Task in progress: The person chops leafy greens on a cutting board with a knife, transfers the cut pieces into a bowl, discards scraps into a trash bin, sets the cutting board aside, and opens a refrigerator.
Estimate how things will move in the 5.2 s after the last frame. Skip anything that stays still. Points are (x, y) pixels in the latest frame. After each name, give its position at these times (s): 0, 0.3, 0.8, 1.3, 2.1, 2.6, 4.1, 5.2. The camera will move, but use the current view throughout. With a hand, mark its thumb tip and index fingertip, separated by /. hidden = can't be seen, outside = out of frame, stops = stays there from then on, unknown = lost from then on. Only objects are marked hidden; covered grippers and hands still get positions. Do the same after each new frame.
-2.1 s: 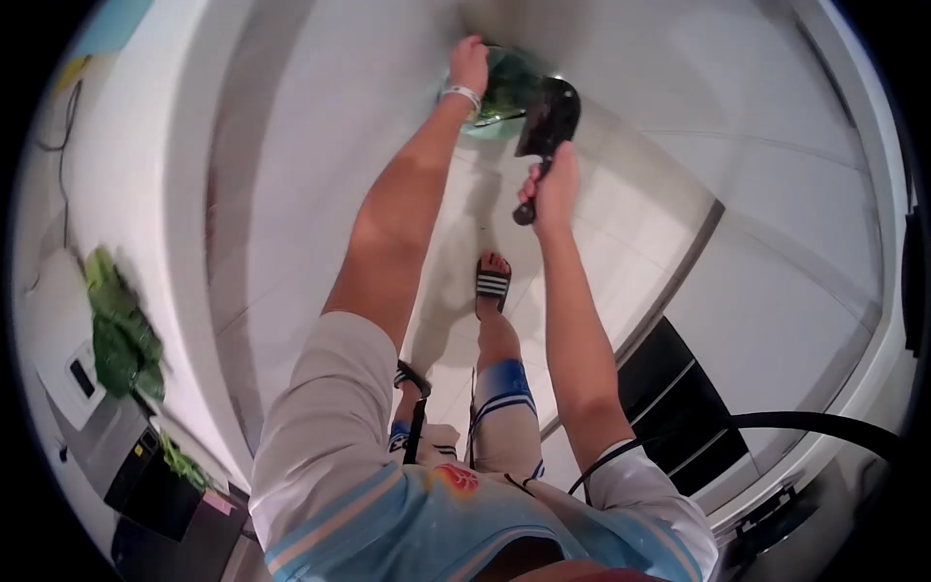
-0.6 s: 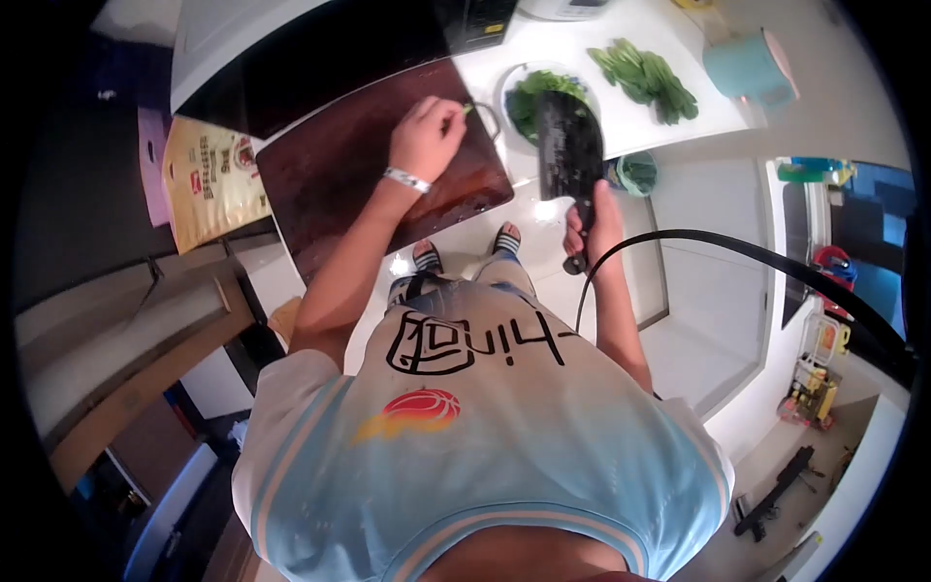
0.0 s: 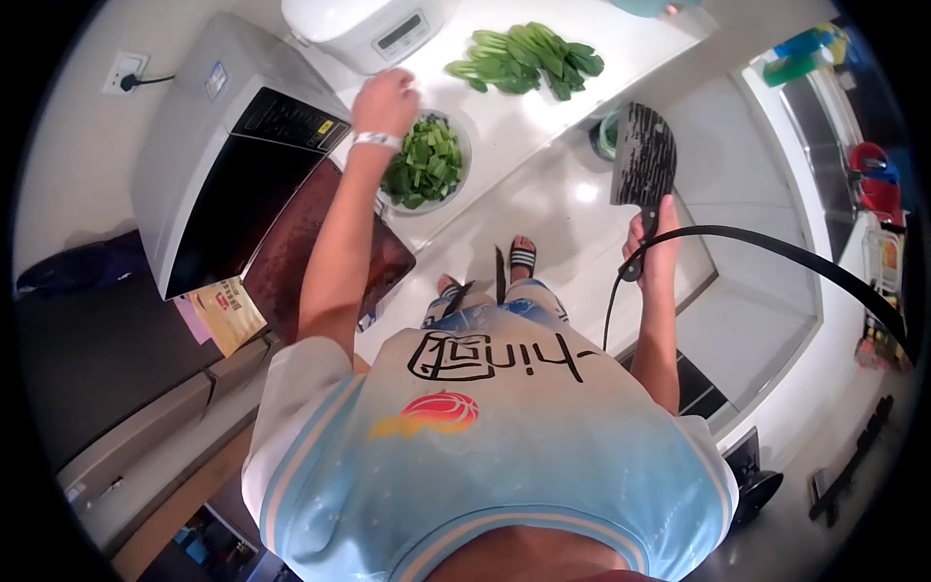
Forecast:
black cleaver: (644, 170) (662, 169) (624, 139) (361, 333) (281, 329) (311, 317) (524, 157) (258, 320)
bok choy stalk: (487, 70) (497, 73) (327, 97) (265, 354) (288, 338) (288, 332) (284, 335) (296, 319)
left hand: (410, 90)/(410, 78) (457, 77)/(456, 65) (296, 88)/(304, 82) (283, 343)/(262, 321) (305, 322)/(300, 310) (303, 299)/(290, 284) (461, 334)/(462, 328) (301, 344)/(295, 328)
right hand: (673, 193)/(646, 222) (684, 197)/(666, 214) (656, 165)/(640, 189) (409, 367)/(421, 377) (291, 350)/(316, 347) (329, 349)/(350, 348) (573, 212)/(558, 223) (268, 337)/(280, 326)

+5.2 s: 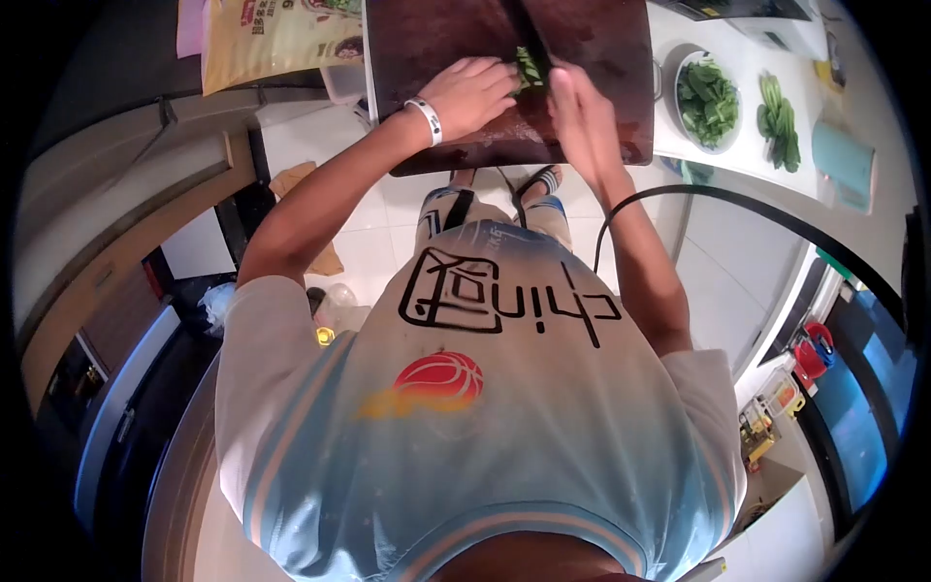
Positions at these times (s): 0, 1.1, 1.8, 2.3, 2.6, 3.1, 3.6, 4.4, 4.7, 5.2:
black cleaver: (534, 44) (461, 58) (539, 81) (633, 109) (757, 137) (766, 149) (767, 137) (803, 180) (787, 264) (799, 254)
bok choy stalk: (521, 73) (494, 76) (495, 69) (615, 56) (757, 96) hidden hidden hidden hidden hidden
bok choy stalk: hidden hidden hidden hidden hidden hidden hidden hidden (707, 49) (738, 20)
left hand: (508, 100)/(513, 79) (453, 119)/(459, 99) (480, 78)/(436, 55) (627, 76)/(609, 34) (756, 108)/(755, 75) (726, 104)/(725, 77) (765, 107)/(761, 90) (764, 102)/(767, 89) (743, 80)/(741, 57) (816, 69)/(814, 58)
right hand: (555, 76)/(547, 73) (481, 89)/(483, 88) (576, 91)/(560, 109) (647, 127)/(626, 138) (758, 157)/(739, 159) (772, 168)/(753, 169) (771, 158)/(757, 156) (800, 205)/(786, 200) (783, 286)/(771, 281) (793, 278)/(780, 273)

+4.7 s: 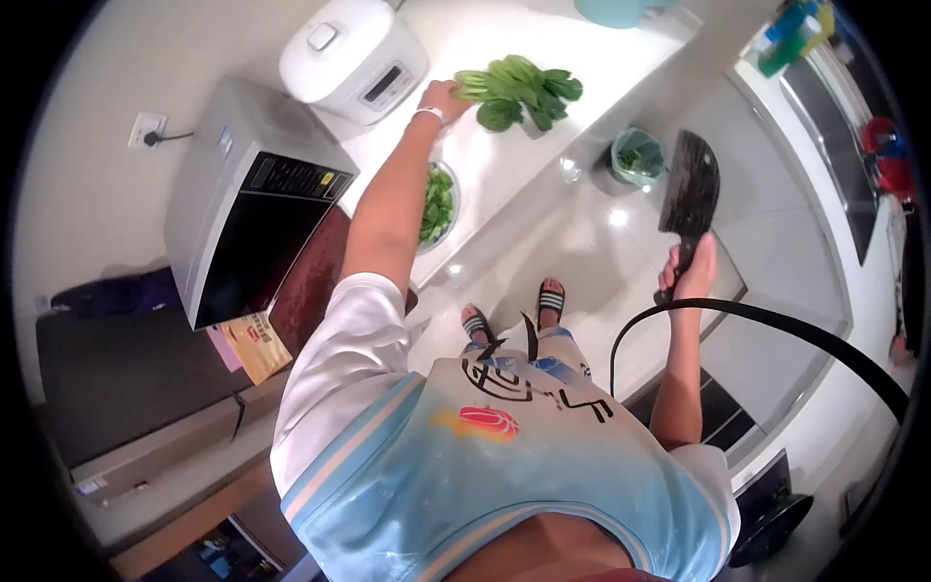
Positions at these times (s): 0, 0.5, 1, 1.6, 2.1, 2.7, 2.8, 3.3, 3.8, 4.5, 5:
black cleaver: (689, 198) (661, 180) (349, 360) (278, 387) (262, 343) (353, 345) (379, 344) (699, 279) (744, 281) (327, 290) (249, 358)
bok choy stalk: (487, 87) (404, 81) (299, 350) (328, 312) (326, 311) (327, 300) (307, 312) (307, 312) (307, 312) (307, 312) (334, 291)
left hand: (471, 104)/(455, 87) (349, 83)/(347, 74) (237, 373)/(244, 371) (291, 368)/(286, 358) (290, 365)/(284, 357) (301, 308)/(294, 294) (300, 299)/(299, 291) (589, 263)/(582, 264) (585, 229)/(583, 239) (330, 358)/(327, 349) (271, 348)/(267, 338)
right hand: (710, 232)/(687, 247) (688, 218)/(664, 237) (407, 414)/(416, 418) (293, 413)/(306, 398) (268, 355)/(287, 352) (376, 382)/(386, 388) (404, 381)/(408, 374) (706, 326)/(691, 314) (751, 320)/(730, 314) (353, 319)/(358, 312) (260, 385)/(274, 365)

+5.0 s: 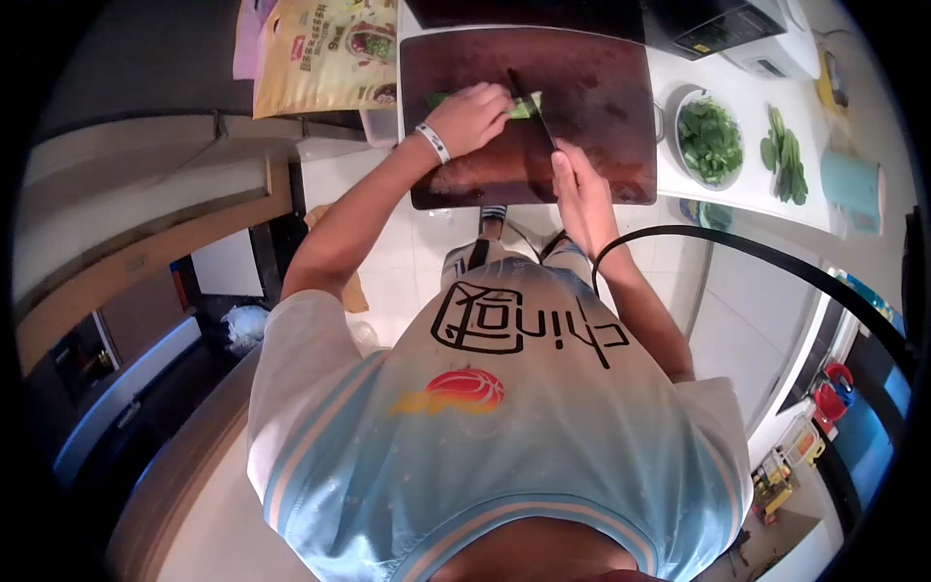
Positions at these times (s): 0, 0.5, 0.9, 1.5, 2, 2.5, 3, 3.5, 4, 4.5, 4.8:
black cleaver: (534, 116) (506, 89) (492, 74) (463, 100) (465, 97) (579, 86) (513, 91) (651, 122) (755, 156) (775, 145) (778, 150)
bok choy stalk: (502, 106) (511, 112) (509, 113) (497, 118) (493, 112) (507, 109) (512, 110) (570, 87) (680, 127) hidden hidden
left hand: (505, 118)/(508, 106) (485, 128)/(486, 115) (473, 133)/(474, 116) (443, 134)/(440, 115) (427, 130)/(424, 113) (498, 106)/(440, 74) (520, 83)/(463, 60) (643, 93)/(611, 54) (738, 129)/(731, 102) (728, 117)/(729, 93) (723, 109)/(712, 77)
right hand: (557, 156)/(554, 145) (524, 136)/(524, 131) (506, 115)/(508, 111) (481, 138)/(486, 149) (488, 130)/(490, 144) (614, 102)/(598, 119) (554, 92)/(543, 110) (667, 130)/(650, 140) (767, 176)/(748, 183) (763, 187)/(771, 181) (792, 186)/(773, 194)

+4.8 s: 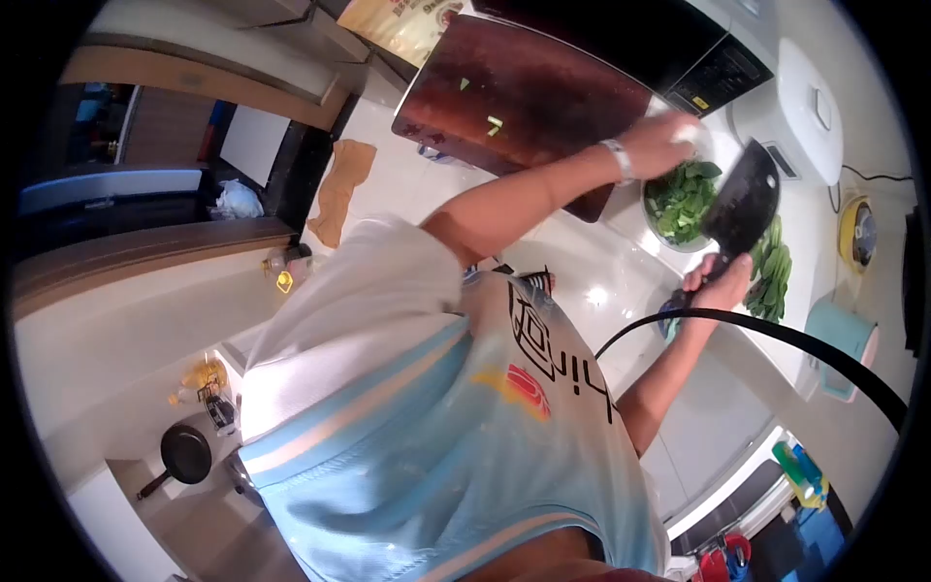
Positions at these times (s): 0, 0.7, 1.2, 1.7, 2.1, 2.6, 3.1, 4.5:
black cleaver: (740, 211) (499, 112) (475, 92) (526, 115) (679, 182) (695, 205) (691, 318) (656, 418)
left hand: (689, 150)/(694, 125) (470, 82)/(484, 72) (452, 90)/(468, 78) (504, 130)/(515, 103) (652, 180)/(671, 163) (653, 127)/(663, 123) (629, 108)/(632, 100) (665, 368)/(669, 366)
right hand: (745, 254)/(722, 257) (501, 139)/(481, 143) (478, 116)/(456, 120) (528, 152)/(499, 146) (678, 210)/(657, 197) (686, 228)/(670, 222) (674, 340)/(662, 329) (647, 428)/(645, 416)

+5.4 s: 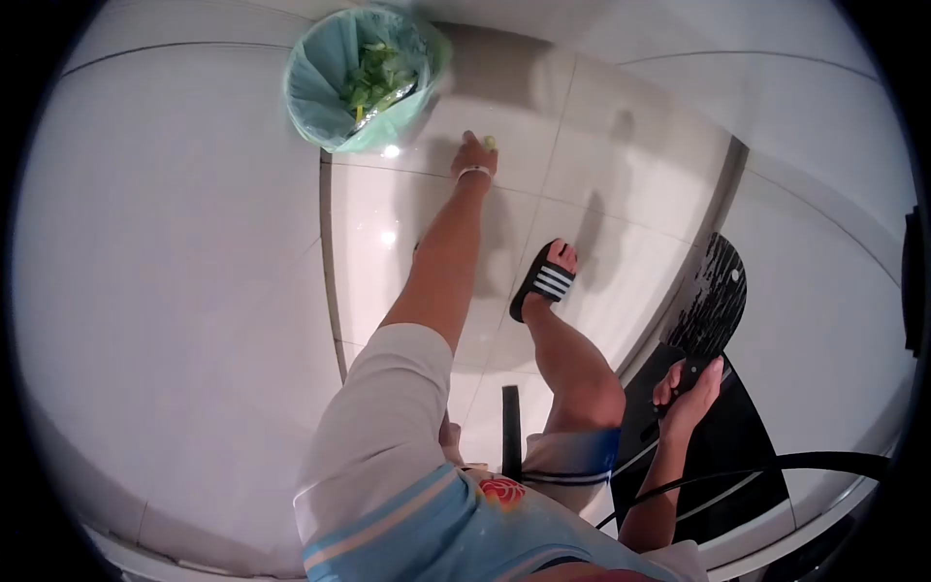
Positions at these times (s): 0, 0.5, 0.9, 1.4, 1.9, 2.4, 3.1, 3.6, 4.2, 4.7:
black cleaver: (708, 310) (697, 299) (710, 318) outside outside outside (304, 559) (300, 543) (299, 547) (346, 569)
bok choy stalk: hidden hidden hidden hidden (165, 425) (176, 545) (299, 537) (305, 539) (307, 549) (310, 552)
left hand: (494, 145)/(475, 139) (513, 140)/(498, 136) (481, 154)/(458, 145) (304, 502)/(297, 493) (165, 400)/(150, 386) (155, 525)/(148, 518) (297, 519)/(282, 518) (300, 523)/(296, 522) (304, 535)/(296, 534) (294, 537)/(286, 535)
right hand: (724, 360)/(684, 373) (721, 343)/(685, 363) (732, 373)/(705, 373) outside outside outside (327, 571)/(336, 563) (317, 552)/(311, 540) (318, 559)/(315, 546) (384, 579)/(377, 568)

